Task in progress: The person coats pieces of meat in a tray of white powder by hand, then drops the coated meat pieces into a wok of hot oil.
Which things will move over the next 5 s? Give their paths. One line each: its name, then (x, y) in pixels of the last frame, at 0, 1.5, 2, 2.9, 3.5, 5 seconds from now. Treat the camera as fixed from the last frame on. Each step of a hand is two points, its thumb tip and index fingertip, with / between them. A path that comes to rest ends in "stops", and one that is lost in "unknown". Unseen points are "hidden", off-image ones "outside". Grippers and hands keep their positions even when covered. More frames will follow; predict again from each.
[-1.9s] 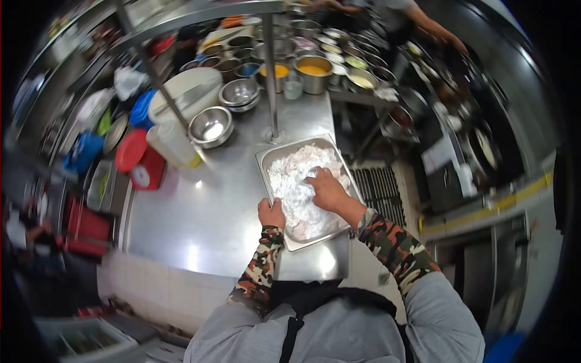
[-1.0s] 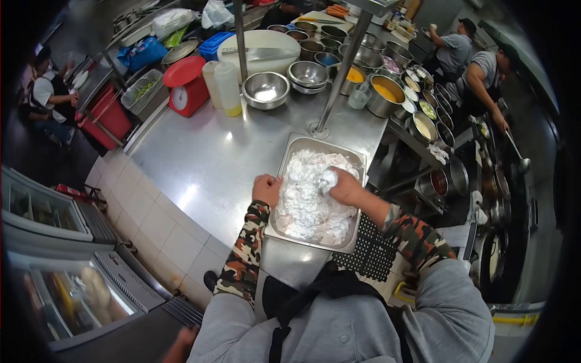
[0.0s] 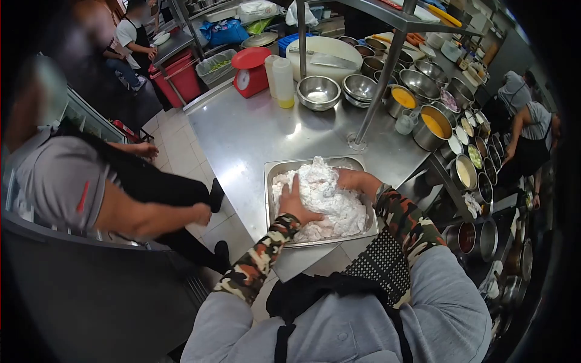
left hand: (319, 214)/(295, 178) (313, 232)/(313, 202) (320, 237)/(305, 196) (306, 185)/(293, 163) (318, 224)/(322, 203) (328, 228)/(319, 194)
right hand: (337, 190)/(331, 172) (348, 213)/(337, 195) (334, 208)/(327, 209) (325, 169)/(328, 170) (344, 208)/(332, 195) (347, 217)/(338, 195)

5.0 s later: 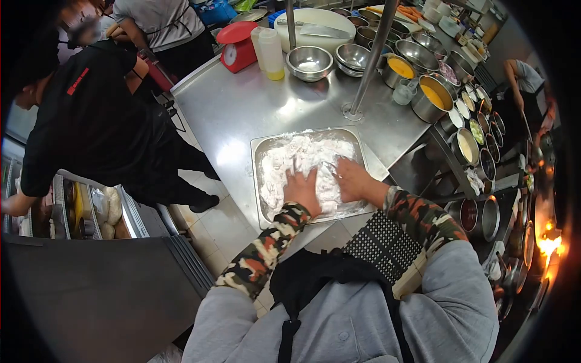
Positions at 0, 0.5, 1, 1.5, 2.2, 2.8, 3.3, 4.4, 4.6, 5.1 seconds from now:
rectangular steel tray: (310, 177) (310, 177) (310, 177) (310, 177) (310, 177) (308, 173) (408, 217) (492, 279) stops
heap of powder-coated meat pieces: (309, 173) (309, 171) (307, 172) (305, 170) (307, 172) (307, 171) (413, 218) (494, 278) stops
left hand: (324, 203)/(313, 167) (309, 195)/(304, 168) (303, 201)/(283, 165) (291, 198)/(286, 171) (279, 202)/(294, 188) (254, 170)/(244, 164) (369, 177)/(364, 173) (495, 261)/(495, 257) stops
right hand: (344, 191)/(334, 168) (335, 179)/(329, 156) (330, 177)/(320, 180) (321, 179)/(317, 177) (353, 188)/(354, 188) (365, 165)/(369, 160) (445, 246)/(445, 244) (504, 293)/(502, 296) (507, 290)/(506, 293) (502, 288)/(502, 289)

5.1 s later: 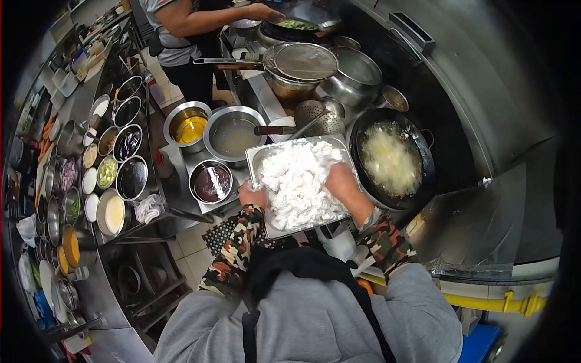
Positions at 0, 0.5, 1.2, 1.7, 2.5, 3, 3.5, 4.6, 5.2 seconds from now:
handful of coated meat: hidden (337, 172) (397, 136) (365, 128) hidden hidden hidden hidden hidden
handful of coated meat: hidden hidden hidden hidden (374, 155) (392, 161) (423, 172) hidden hidden
handful of coated meat: hidden hidden hidden hidden hidden hidden hidden (356, 177) (422, 144)
right hand: (324, 173)/(327, 168) (332, 176)/(329, 168) (394, 139)/(395, 132) (356, 129)/(360, 126) (378, 149)/(375, 146) (403, 150)/(395, 147) (423, 171)/(426, 174) (358, 159)/(344, 156) (421, 142)/(423, 143)

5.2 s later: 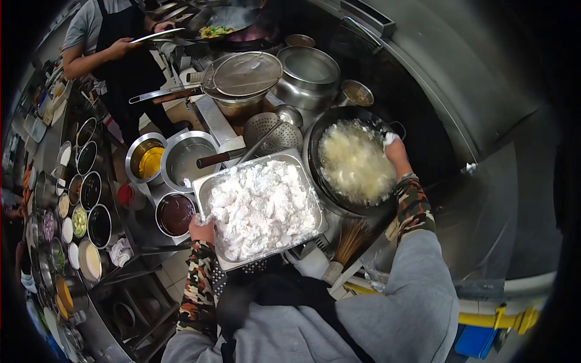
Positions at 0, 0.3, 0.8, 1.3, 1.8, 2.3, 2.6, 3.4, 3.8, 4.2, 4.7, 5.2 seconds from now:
handful of coated meat: (389, 140) (381, 120) hidden hidden hidden hidden hidden hidden hidden hidden hidden hidden
handful of coated meat: hidden hidden hidden (286, 165) (313, 162) (327, 141) hidden hidden hidden hidden hidden hidden
handful of coated meat: hidden hidden hidden hidden hidden hidden hidden (287, 180) (328, 167) (337, 171) hidden hidden
right hand: (388, 138)/(390, 138) (379, 119)/(380, 117) (283, 169)/(284, 167) (286, 171)/(288, 169) (313, 153)/(309, 151) (328, 150)/(331, 146) (281, 192)/(286, 187) (294, 186)/(289, 175) (335, 156)/(326, 152) (336, 169)/(342, 167) (283, 200)/(284, 196) (292, 188)/(288, 178)

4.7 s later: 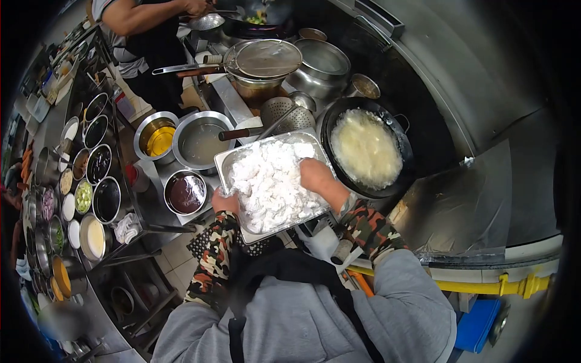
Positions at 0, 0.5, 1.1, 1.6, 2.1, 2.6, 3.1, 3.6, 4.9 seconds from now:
handful of coated meat: hidden (316, 165) (343, 156) hidden hidden hidden hidden hidden hidden
handful of coated meat: hidden hidden hidden (322, 182) (353, 156) (400, 165) hidden hidden hidden
handful of coated meat: hidden hidden hidden hidden hidden hidden (289, 192) (312, 179) (321, 126)
right hand: (306, 174)/(306, 171) (315, 163)/(311, 154) (341, 158)/(340, 154) (322, 174)/(317, 165) (353, 154)/(352, 151) (397, 162)/(399, 164) (291, 199)/(286, 189) (308, 184)/(299, 171) (315, 131)/(317, 130)

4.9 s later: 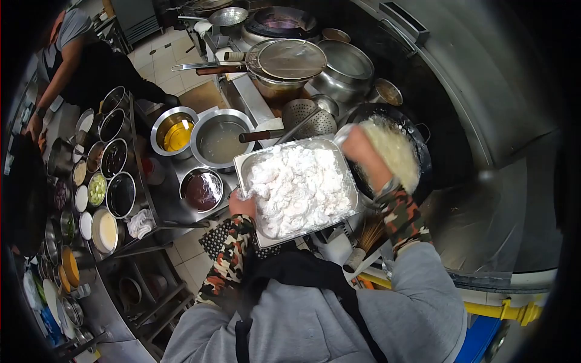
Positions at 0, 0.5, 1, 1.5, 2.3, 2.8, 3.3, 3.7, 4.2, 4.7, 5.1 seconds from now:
handful of coated meat: hidden (330, 166) (398, 130) hidden hidden hidden hidden hidden hidden hidden hidden
handful of coated meat: hidden hidden hidden hidden hidden (331, 168) (340, 176) (347, 172) (434, 129) (420, 123) hidden
right hand: (338, 138)/(339, 137) (327, 174)/(322, 161) (397, 131)/(399, 133) (337, 150)/(335, 149) (330, 173)/(334, 171) (329, 172)/(331, 170) (339, 167)/(330, 165) (354, 157)/(341, 152) (431, 125)/(431, 128) (417, 122)/(419, 118) (330, 175)/(331, 173)

